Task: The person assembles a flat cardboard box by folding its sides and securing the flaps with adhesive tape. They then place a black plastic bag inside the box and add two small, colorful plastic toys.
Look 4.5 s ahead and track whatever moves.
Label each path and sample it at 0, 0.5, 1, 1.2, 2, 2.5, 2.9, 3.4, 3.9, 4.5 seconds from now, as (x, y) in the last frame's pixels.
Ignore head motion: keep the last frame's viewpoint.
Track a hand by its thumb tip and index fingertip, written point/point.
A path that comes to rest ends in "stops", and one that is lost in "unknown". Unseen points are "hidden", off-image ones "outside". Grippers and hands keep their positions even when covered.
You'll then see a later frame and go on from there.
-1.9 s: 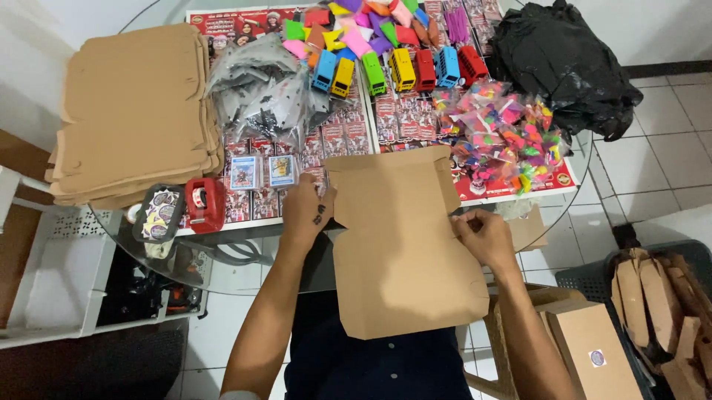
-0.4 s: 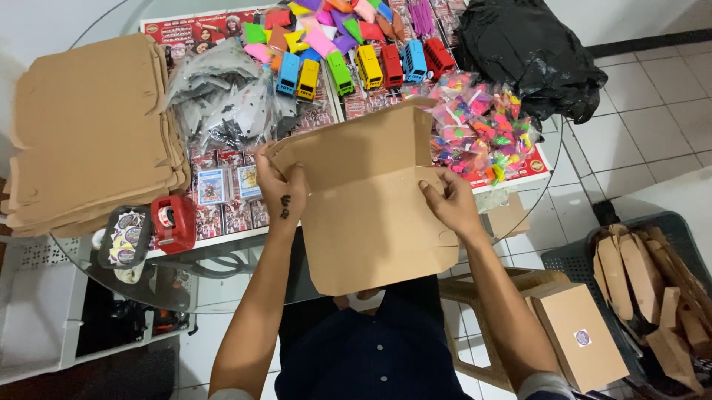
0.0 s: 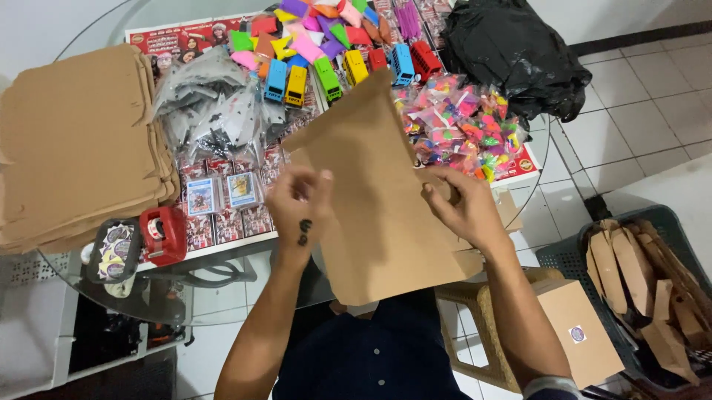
brown cardboard box with round sticker: (376, 198) (382, 208) (347, 209) (341, 194) (317, 221) (353, 219) (356, 214) (367, 180) (370, 176) (373, 176)
left hand: (327, 172)/(321, 181) (405, 184)/(402, 202) (377, 201)/(369, 195) (373, 178)/(365, 180) (378, 209)/(372, 200) (390, 224)/(384, 213) (412, 211)/(411, 207) (417, 198)/(418, 199) stops
right hand: (425, 190)/(418, 174) (428, 214)/(412, 191) (413, 194)/(405, 188) (407, 192)/(400, 186) (416, 212)/(417, 217) (414, 198)/(413, 199) (425, 208)/(421, 210) stops

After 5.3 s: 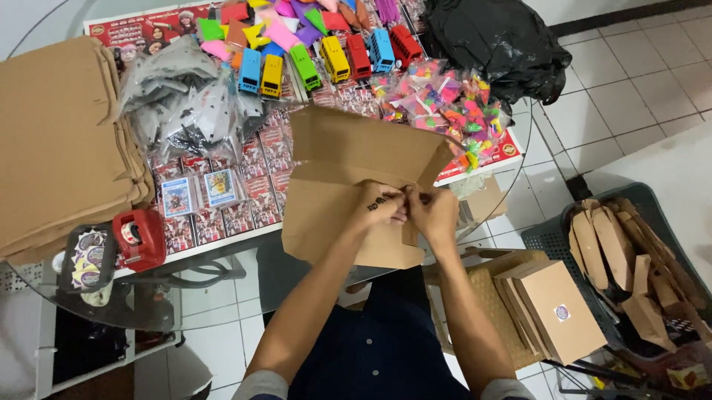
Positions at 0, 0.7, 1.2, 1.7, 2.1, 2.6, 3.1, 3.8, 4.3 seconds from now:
brown cardboard box with round sticker: (362, 181) (356, 188) (350, 181) (363, 181) (371, 204) (374, 209) (358, 173) stops
left hand: (404, 200)/(405, 197) (288, 208)/(258, 186) (289, 211)/(285, 198) (287, 212)/(292, 218) (307, 206)/(310, 217) (305, 205)/(314, 215) (298, 202)/(304, 202) stops
right hand: (413, 193)/(416, 206) (404, 179)/(409, 193) (351, 209)/(358, 223) (297, 188)/(309, 195) (325, 208)/(325, 197) (330, 204)/(330, 196) (310, 193)/(309, 192) (304, 197)/(305, 202) (305, 194)/(305, 203)

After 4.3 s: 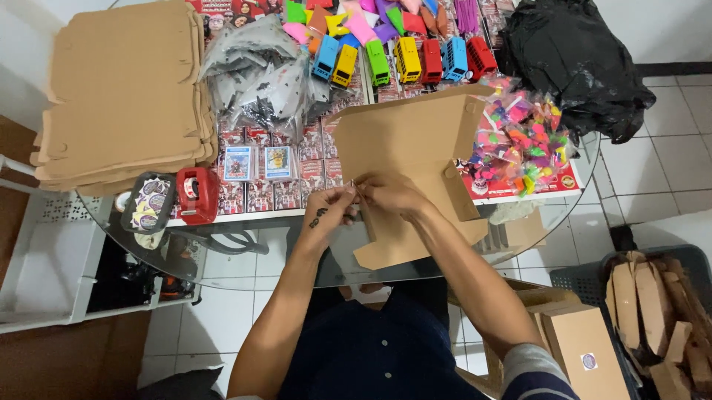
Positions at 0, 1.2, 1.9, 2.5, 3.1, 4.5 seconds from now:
brown cardboard box with round sticker: (412, 173) (409, 177) (413, 175) (391, 146) (395, 148) (397, 157)
left hand: (354, 189)/(356, 194) (353, 190)/(353, 187) (341, 196)/(349, 183) (353, 222)/(343, 204) (348, 198)/(342, 214) (349, 209)/(354, 215)
right hand: (359, 184)/(356, 193) (356, 191)/(356, 193) (355, 185)/(362, 192) (334, 157)/(346, 164) (355, 217)/(355, 213) (366, 209)/(361, 212)

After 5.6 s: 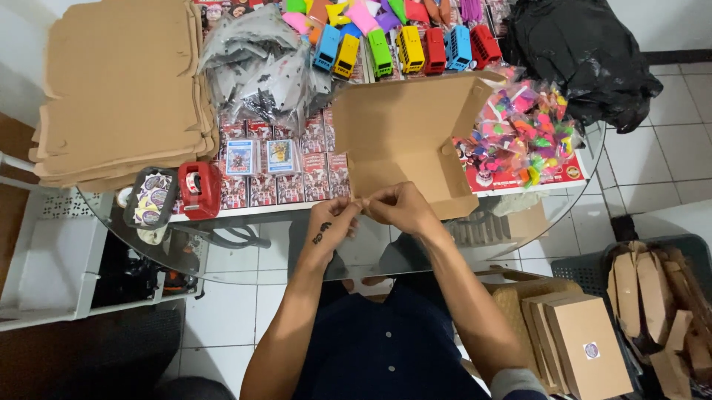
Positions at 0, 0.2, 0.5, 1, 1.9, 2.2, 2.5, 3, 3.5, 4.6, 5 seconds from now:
brown cardboard box with round sticker: (405, 148) (404, 146) (408, 143) (412, 146) (413, 142) (413, 149) (418, 168) (416, 174) (414, 174) (410, 161) (415, 159)
left hand: (360, 205)/(361, 207) (360, 205)/(361, 206) (364, 202)/(364, 204) (366, 202)/(363, 204) (361, 201)/(363, 199) (363, 200)/(362, 200) (361, 197)/(357, 196) (364, 201)/(353, 187) (366, 204)/(329, 162) (378, 138)/(365, 122) (376, 133)/(326, 97)
right hand: (365, 207)/(361, 207) (371, 205)/(368, 204) (374, 201)/(370, 203) (371, 204)/(362, 198) (368, 205)/(363, 202) (361, 206)/(358, 203) (368, 205)/(360, 200) (357, 207)/(361, 193) (351, 206)/(365, 201) (448, 158)/(466, 135) (471, 141)/(490, 116)

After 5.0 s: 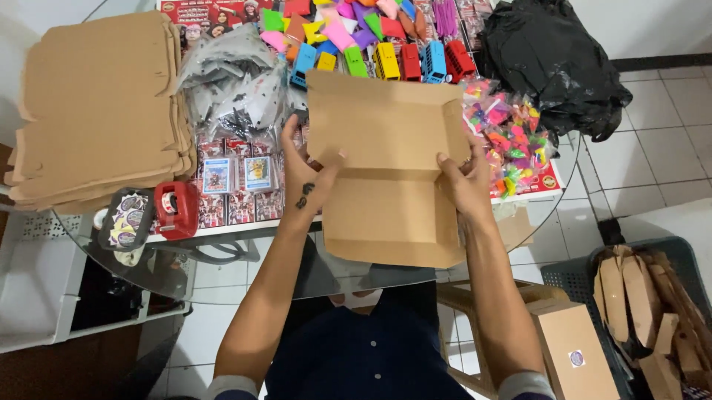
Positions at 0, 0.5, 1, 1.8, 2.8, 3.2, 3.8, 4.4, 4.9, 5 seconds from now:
brown cardboard box with round sticker: (387, 174) (387, 175) (393, 215) (374, 241) (361, 179) (360, 189) (357, 185) stops
left hand: (345, 151)/(296, 116) (337, 175)/(310, 124) (354, 191)/(302, 118) (362, 214)/(353, 214) (366, 206)/(365, 195) (428, 251)/(414, 250) (416, 226)/(393, 245) (405, 223)/(402, 228) (403, 220)/(401, 226) (403, 216)/(401, 223)
right hand: (442, 154)/(461, 129) (402, 195)/(443, 128) (409, 189)/(416, 190) (425, 219)/(422, 216) (413, 206)/(411, 207) (414, 220)/(406, 209) (422, 221)/(423, 225) (418, 230)/(413, 235) stops

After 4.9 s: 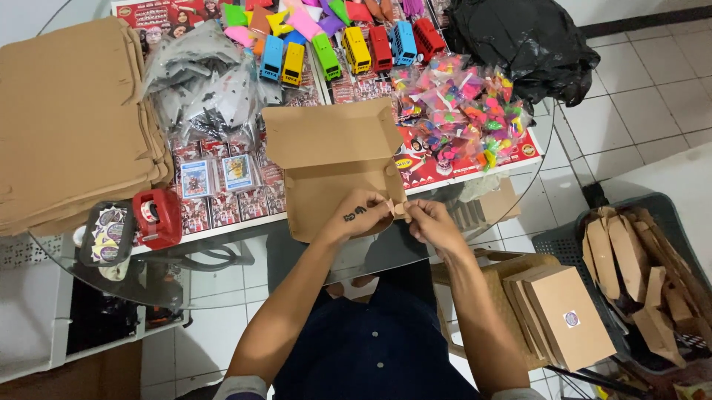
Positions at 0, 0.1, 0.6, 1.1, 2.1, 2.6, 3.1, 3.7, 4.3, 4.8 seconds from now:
left hand: (390, 204)/(389, 209) (390, 199)/(388, 207) (390, 203)/(391, 207) (393, 204)/(393, 200) (399, 201)/(397, 209) (401, 201)/(401, 203) (398, 200)/(402, 206) (401, 201)/(404, 202) (402, 197)/(405, 196) (400, 201)/(405, 192)
right hand: (410, 209)/(401, 213) (410, 209)/(401, 214) (399, 205)/(397, 213) (402, 204)/(400, 205) (400, 202)/(400, 204) (399, 203)/(402, 205) (406, 203)/(402, 203) (407, 200)/(412, 200) stops

